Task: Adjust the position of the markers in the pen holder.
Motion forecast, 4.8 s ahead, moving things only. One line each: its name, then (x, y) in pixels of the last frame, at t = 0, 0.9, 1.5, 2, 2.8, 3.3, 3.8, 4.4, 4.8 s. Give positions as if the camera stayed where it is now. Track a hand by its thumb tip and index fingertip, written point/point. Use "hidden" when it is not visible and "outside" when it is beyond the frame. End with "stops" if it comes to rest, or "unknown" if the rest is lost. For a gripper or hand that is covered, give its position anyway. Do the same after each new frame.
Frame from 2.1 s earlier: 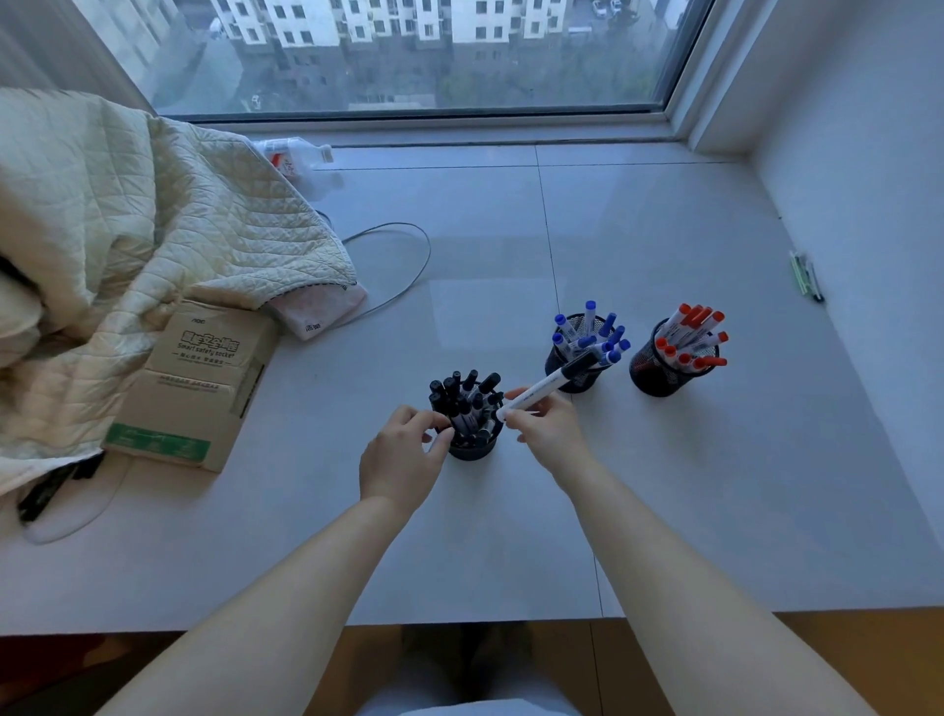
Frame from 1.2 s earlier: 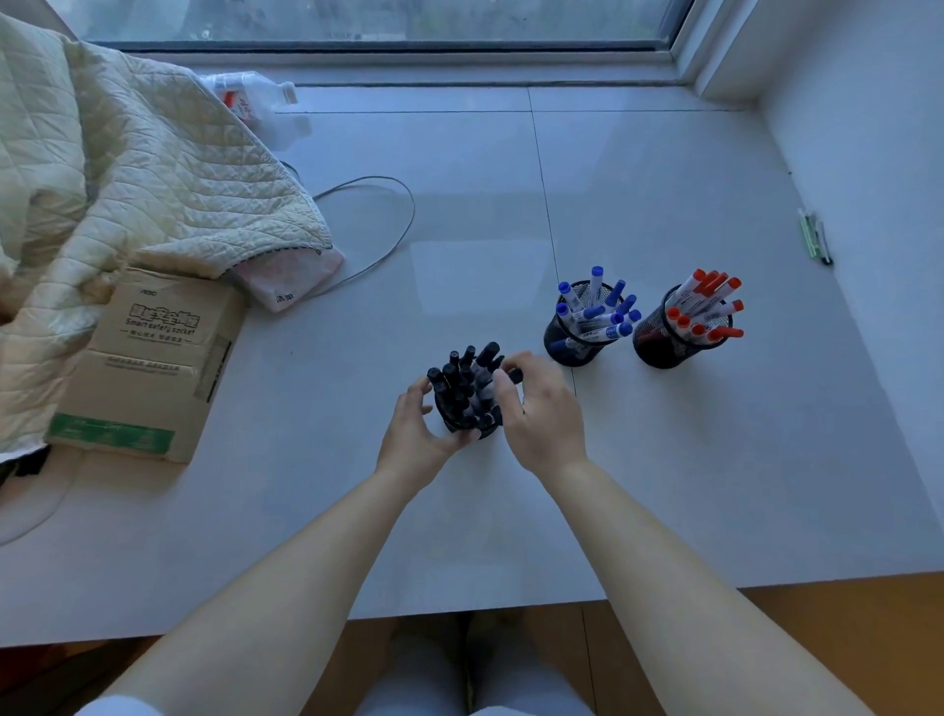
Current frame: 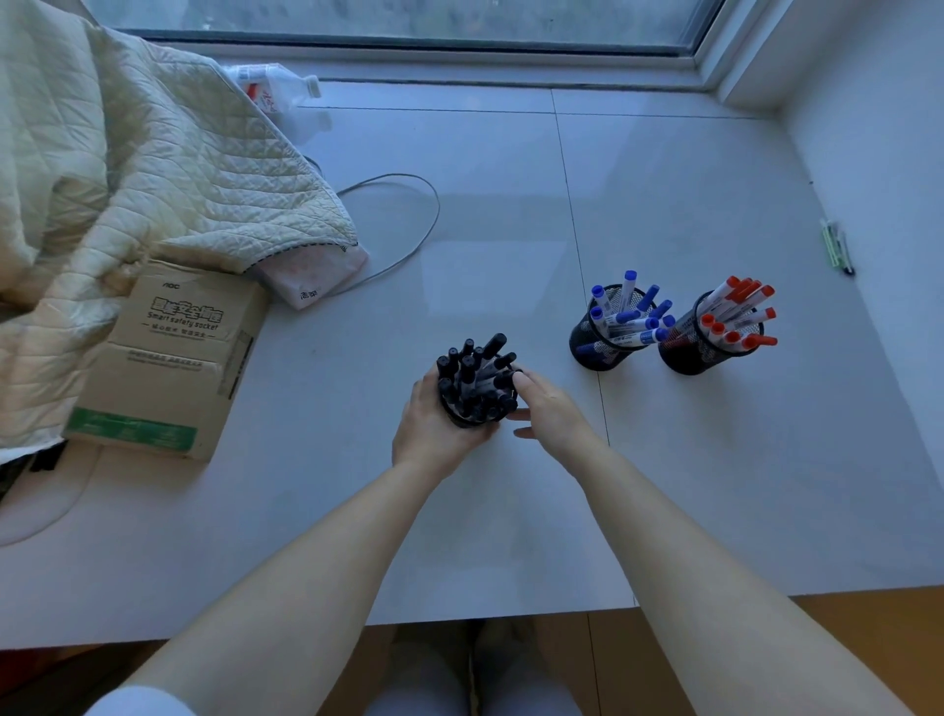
black mesh pen holder with black markers: (476, 391) (447, 359) (466, 366) stops
black mesh pen holder with blue markers: (611, 334) (600, 336) (561, 385) stops
white marker with blue cap: hidden hidden hidden (565, 362) (568, 346) (552, 327) (535, 280) (490, 318) (489, 326)
white marker with blue cap: (625, 292) (625, 292) (625, 292) (625, 292) (599, 338) (645, 315) (694, 313) (614, 343) (590, 336)
left hand: (500, 415)/(457, 370) (469, 387)/(422, 346) (512, 426)/(498, 415) (542, 368)/(516, 357) (546, 326)/(540, 332) (506, 319)/(511, 325) (566, 315)/(574, 298) (528, 338)/(525, 333) (501, 322)/(524, 329)
right hand: (514, 373)/(503, 362) (585, 339)/(612, 279) (564, 392)/(568, 339) (590, 377)/(603, 334) (611, 319)/(613, 314) (692, 337)/(684, 338) (644, 343)/(653, 331) (624, 334)/(625, 324) (602, 308)/(603, 316)

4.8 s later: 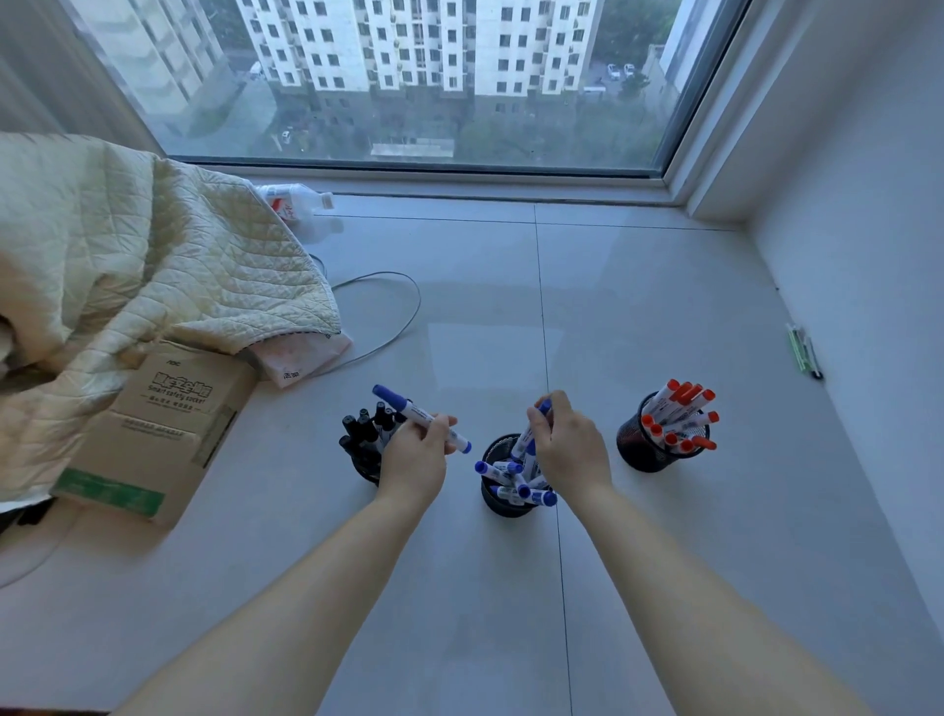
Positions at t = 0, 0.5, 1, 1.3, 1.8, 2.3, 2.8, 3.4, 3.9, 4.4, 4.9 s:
white marker with blue cap: (422, 418) (455, 429) (475, 444) (489, 444) (511, 460) (518, 463) hidden hidden hidden hidden hidden
white marker with blue cap: (529, 430) (530, 452) hidden hidden hidden hidden hidden hidden hidden hidden hidden
white marker with blue cap: hidden hidden hidden (545, 464) (584, 474) (590, 477) (602, 469) (656, 432) (577, 435) (527, 477) (524, 474)
white marker with blue cap: hidden hidden hidden hidden hidden (517, 484) (496, 477) (467, 412) (432, 401) (426, 413) (434, 426)
left hand: (437, 414)/(457, 422) (458, 419)/(470, 424) (475, 438)/(472, 439) (475, 424)/(486, 443) (499, 437)/(494, 446) (502, 469)/(474, 474) (475, 452)/(465, 461) (443, 439)/(459, 441) (475, 439)/(477, 440) (453, 430)/(470, 437) (458, 451)/(468, 454)
right hand: (534, 405)/(539, 412) (538, 443)/(539, 435) (507, 509)/(517, 504) (558, 455)/(558, 452) (612, 451)/(605, 460) (619, 455)/(613, 466) (641, 436)/(635, 452) (628, 440)/(626, 439) (544, 466)/(540, 453) (530, 481)/(528, 469) (529, 462)/(529, 457)

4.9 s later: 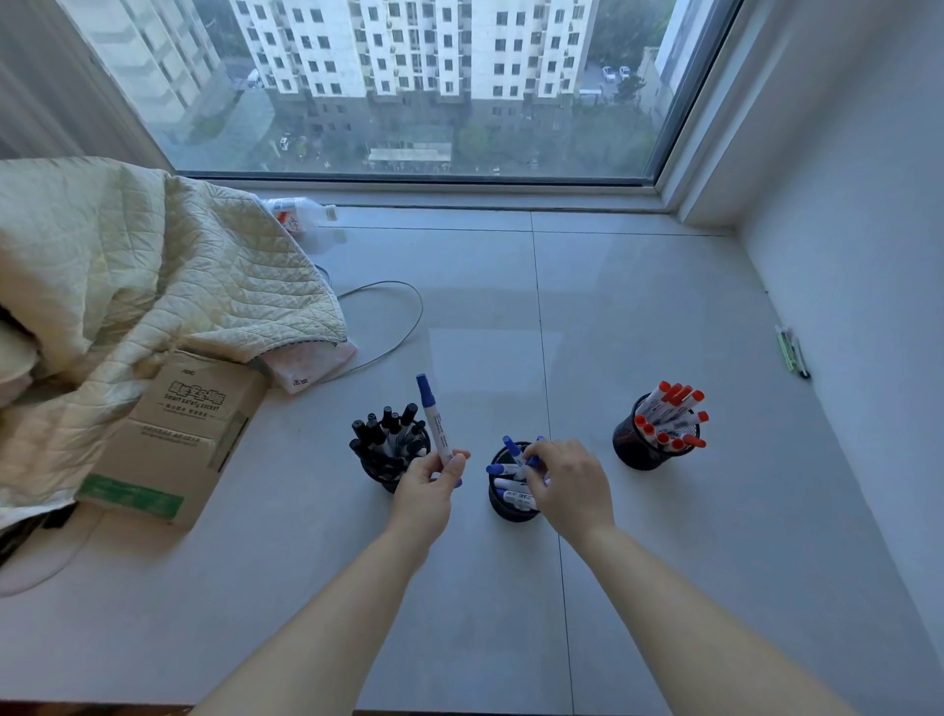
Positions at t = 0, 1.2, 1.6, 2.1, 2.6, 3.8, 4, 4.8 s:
white marker with blue cap: (438, 428) (498, 476) (516, 486) hidden hidden hidden hidden hidden
white marker with blue cap: hidden (562, 472) (598, 461) (620, 472) (605, 437) (583, 455) (571, 459) (556, 479)
white marker with blue cap: hidden hidden hidden hidden (506, 457) (443, 442) (452, 444) (476, 482)
left hand: (462, 452)/(471, 454) (497, 465)/(502, 462) (513, 475)/(509, 467) (555, 501)/(546, 492) (514, 459)/(502, 457) (486, 457)/(487, 459) (490, 457)/(494, 458) (494, 474)/(494, 482)
right hand: (529, 461)/(528, 457) (573, 464)/(576, 465) (616, 438)/(620, 445) (651, 448)/(653, 461) (643, 459)/(631, 453) (561, 469)/(555, 462) (562, 458)/(559, 454) (560, 467)/(556, 474)

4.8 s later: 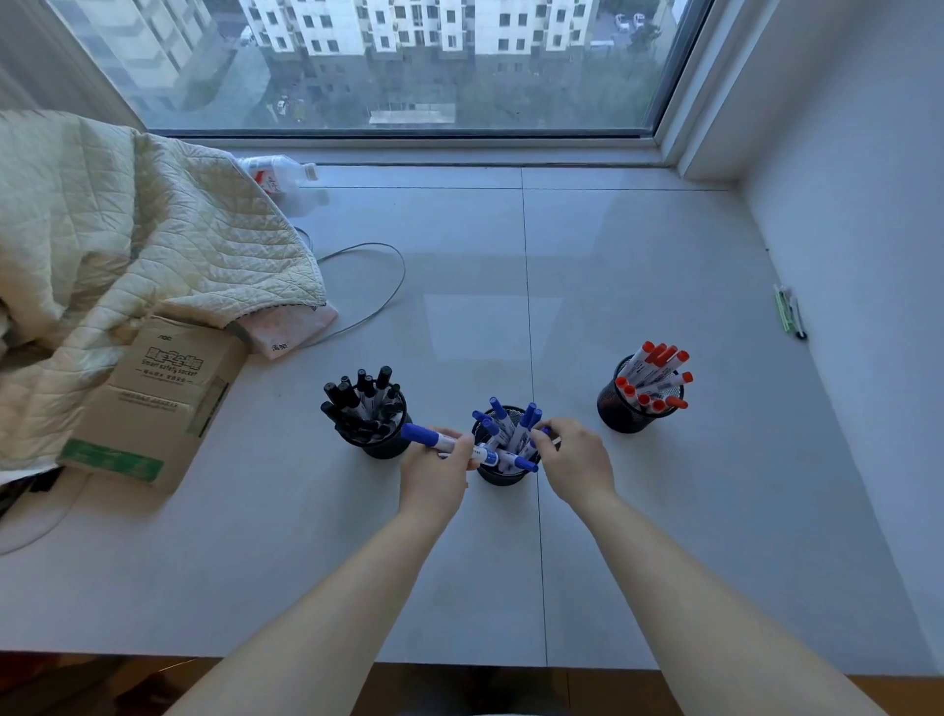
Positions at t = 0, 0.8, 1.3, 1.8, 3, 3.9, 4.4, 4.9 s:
black mesh pen holder with blue markers: (504, 447) (504, 447) (514, 447) (506, 432) (509, 416) stops
black mesh pen holder with red markers: (637, 396) (637, 396) (637, 396) (636, 392) (619, 436) stops
white marker with blue cap: (447, 444) (490, 459) hidden hidden hidden hidden hidden hidden
white marker with red cap: hidden hidden hidden hidden hidden (612, 413) (552, 361) (544, 395)
white marker with red cap: hidden hidden hidden hidden hidden (702, 415) (761, 382) (673, 428)
left hand: (466, 436)/(465, 444) (494, 443)/(492, 449) (521, 480)/(502, 422) (526, 454)/(516, 399) (586, 448)/(591, 418) (599, 385)/(582, 392) (558, 384)/(562, 384) (575, 401)/(580, 403)
right hand: (536, 430)/(533, 437) (539, 438)/(537, 436) (625, 413)/(632, 392) (619, 413)/(636, 347) (632, 460)/(644, 442) (722, 379)/(725, 398) (721, 389)/(724, 384) (657, 430)/(652, 427)

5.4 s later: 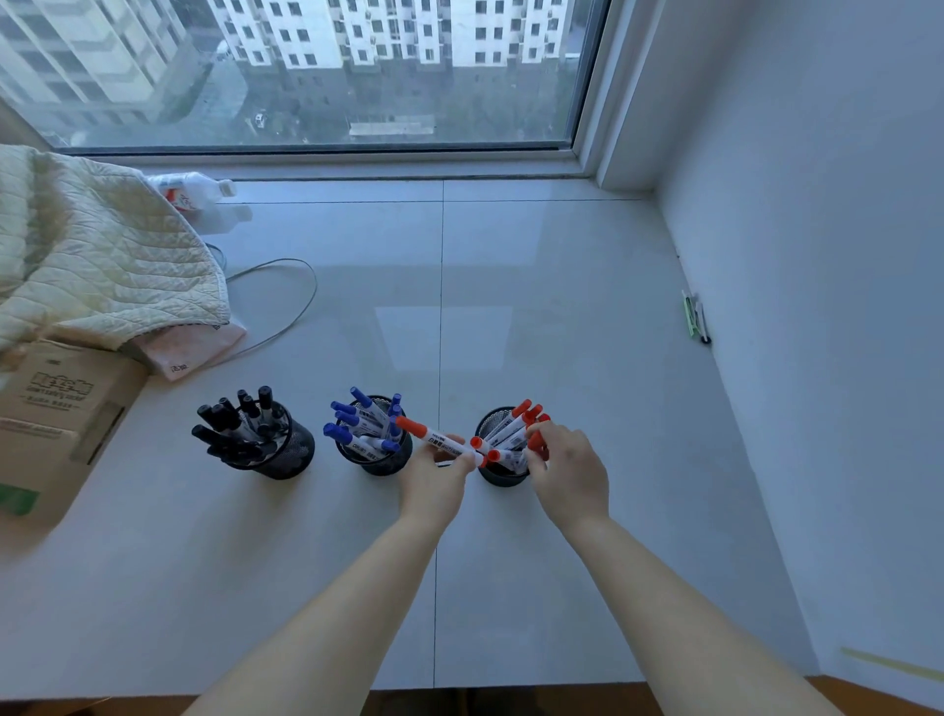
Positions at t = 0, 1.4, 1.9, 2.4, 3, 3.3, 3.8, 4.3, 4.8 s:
white marker with red cap: hidden (487, 446) (482, 439) (456, 388) (407, 384) (416, 392) (416, 420) (447, 427) (475, 447)
white marker with red cap: hidden hidden (519, 439) (567, 378) (586, 399) (527, 430) (512, 444) hidden hidden
left hand: (474, 453)/(469, 444) (483, 435)/(454, 426) (484, 424)/(478, 431) (423, 358)/(425, 382) (439, 397)/(445, 393) (441, 400)/(448, 398) (432, 412)/(444, 411) (448, 418)/(456, 420) (481, 444)/(478, 440)
right hand: (534, 446)/(532, 439) (530, 429)/(534, 419) (523, 427)/(524, 427) (587, 345)/(588, 364) (543, 407)/(540, 402) (526, 426)/(516, 421) (507, 443)/(502, 437) (500, 453)/(516, 444) (533, 452)/(535, 446)

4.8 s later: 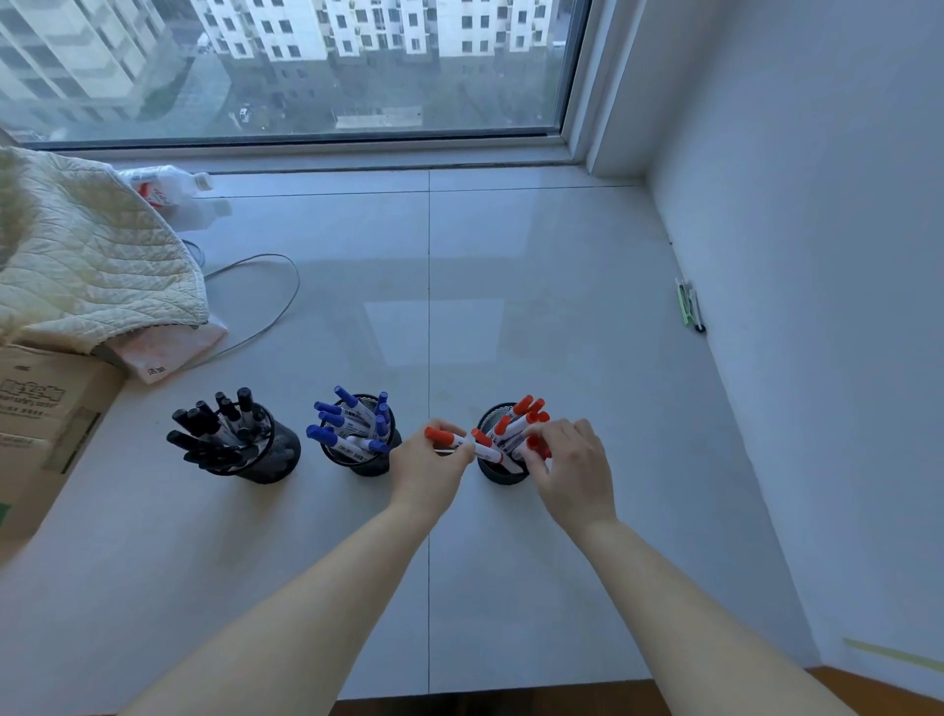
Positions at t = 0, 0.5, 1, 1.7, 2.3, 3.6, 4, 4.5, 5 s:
white marker with red cap: (465, 446) (497, 459) hidden hidden hidden hidden hidden hidden hidden
white marker with red cap: (524, 447) (560, 431) (584, 429) (582, 413) (602, 392) (534, 442) hidden hidden hidden
white marker with red cap: hidden hidden hidden (493, 394) (456, 338) (456, 421) (487, 432) (494, 432) (509, 447)
white marker with red cap: hidden hidden hidden hidden hidden hidden hidden (522, 413) (566, 384)
left hand: (471, 442)/(468, 438) (497, 449)/(498, 449) (517, 416)/(508, 403) (497, 377)/(484, 378) (453, 383)/(460, 365) (471, 414)/(480, 413) (497, 427)/(498, 425) (497, 419)/(490, 422) (491, 432)/(494, 429)
right hand: (525, 449)/(526, 442) (578, 418)/(581, 420) (612, 417)/(603, 414) (633, 410)/(621, 419) (552, 417)/(560, 405) (551, 430)/(547, 432) (536, 410)/(544, 402) (527, 402)/(532, 403) (622, 389)/(615, 390)

